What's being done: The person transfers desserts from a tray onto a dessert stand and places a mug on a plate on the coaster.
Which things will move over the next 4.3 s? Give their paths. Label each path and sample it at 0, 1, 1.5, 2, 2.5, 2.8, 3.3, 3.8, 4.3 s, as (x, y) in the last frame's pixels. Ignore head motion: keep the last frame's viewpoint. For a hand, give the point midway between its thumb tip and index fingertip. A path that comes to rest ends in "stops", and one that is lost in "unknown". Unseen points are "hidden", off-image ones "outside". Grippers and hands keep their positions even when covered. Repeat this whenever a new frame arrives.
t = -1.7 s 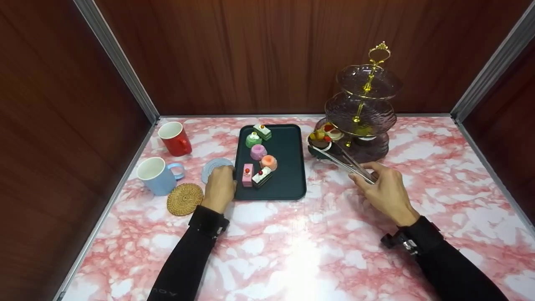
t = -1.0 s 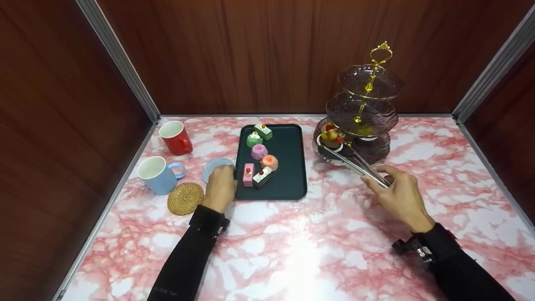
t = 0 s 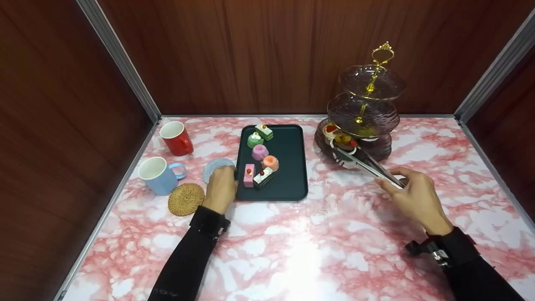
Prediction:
metal tongs: (371, 166) (380, 164) (380, 163) (380, 163) (378, 165) (376, 166) (373, 169) (367, 169) (359, 170)
chocolate fruit tart in white cup: (345, 145) (356, 148) (356, 148) (355, 147) (353, 146) (350, 147) (349, 148) (350, 149) (354, 149)
right hand: (385, 175) (394, 171) (397, 171) (398, 170) (395, 172) (393, 173) (391, 174) (387, 177) (377, 180)

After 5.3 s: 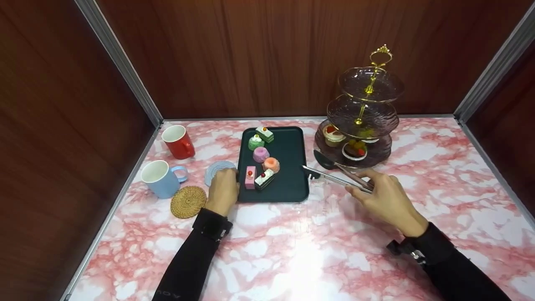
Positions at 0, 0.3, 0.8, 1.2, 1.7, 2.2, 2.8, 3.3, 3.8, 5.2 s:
metal tongs: (339, 175) (326, 177) (308, 176) (303, 176) (300, 176) (303, 178) (304, 180) (312, 172) (319, 160) (363, 126)
chocolate cake slice with white top: (264, 179) (264, 179) (264, 179) (264, 179) (264, 179) (263, 182) (263, 185) (269, 174) (274, 155) (332, 100)
right hand: (355, 180) (342, 181) (325, 181) (319, 179) (318, 179) (321, 181) (321, 182) (330, 175) (336, 164) (378, 135)

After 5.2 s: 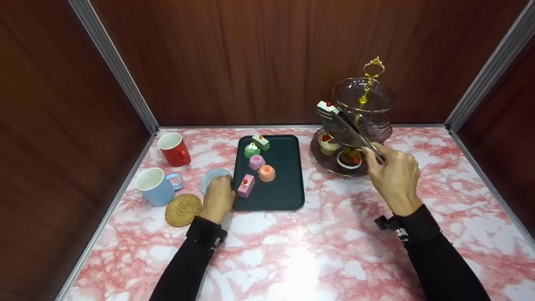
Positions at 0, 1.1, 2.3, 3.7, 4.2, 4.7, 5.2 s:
metal tongs: (357, 135) (363, 137) (343, 145) (291, 151) (280, 149) (282, 150) (292, 152)
chocolate cake slice with white top: (327, 110) (340, 119) stops
right hand: (372, 144) (376, 147) (356, 152) (305, 159) (297, 157) (297, 157) (306, 156)

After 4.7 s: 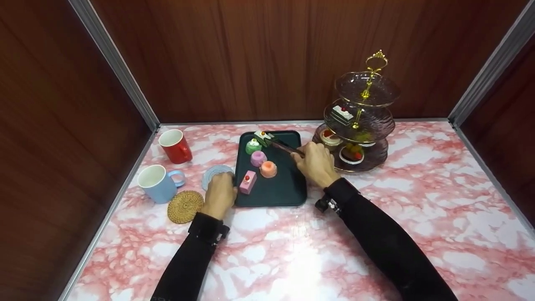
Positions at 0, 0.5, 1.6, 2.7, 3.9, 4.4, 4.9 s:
metal tongs: (284, 145) (294, 147) (327, 149) (376, 147) (411, 148) (410, 142) (400, 134)
green layered cake slice: (263, 138) (270, 136) (291, 127) (337, 118) (371, 119) stops
right hand: (299, 153) (308, 152) (341, 155) (389, 155) (424, 158) (424, 150) (413, 141)

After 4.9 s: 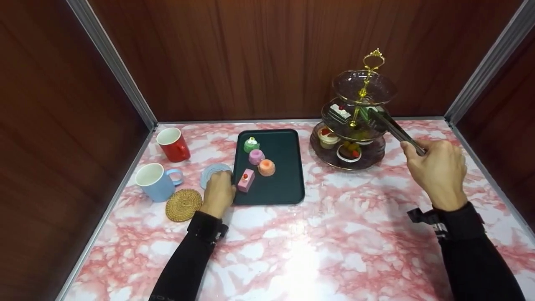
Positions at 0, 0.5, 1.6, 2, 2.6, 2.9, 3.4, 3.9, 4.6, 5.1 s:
metal tongs: (397, 131) (391, 130) (394, 137) (386, 142) (353, 152) (341, 158) (316, 166) (299, 172) (281, 181) (278, 183)
right hand: (410, 138) (399, 137) (409, 145) (398, 151) (369, 158) (359, 162) (333, 170) (317, 176) (298, 183) (293, 185)

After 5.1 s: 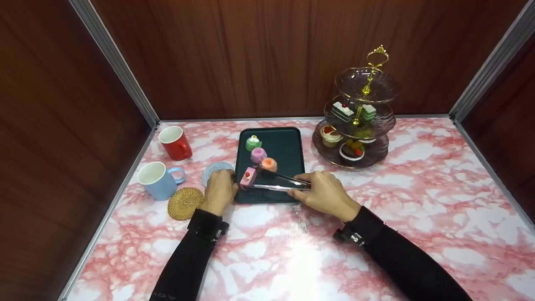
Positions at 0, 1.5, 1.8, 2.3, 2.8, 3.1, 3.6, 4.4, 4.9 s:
metal tongs: (280, 181) (286, 179) (292, 176) (302, 171) (320, 164) (333, 159) (350, 152) (382, 141) (393, 139)
pink cake slice: (248, 177) (253, 173) (258, 169) (267, 161) (283, 151) (295, 143) (313, 130) (347, 117) (360, 114)
right hand: (296, 183) (302, 183) (307, 181) (317, 176) (335, 169) (348, 166) (368, 158) (399, 148) (408, 145)

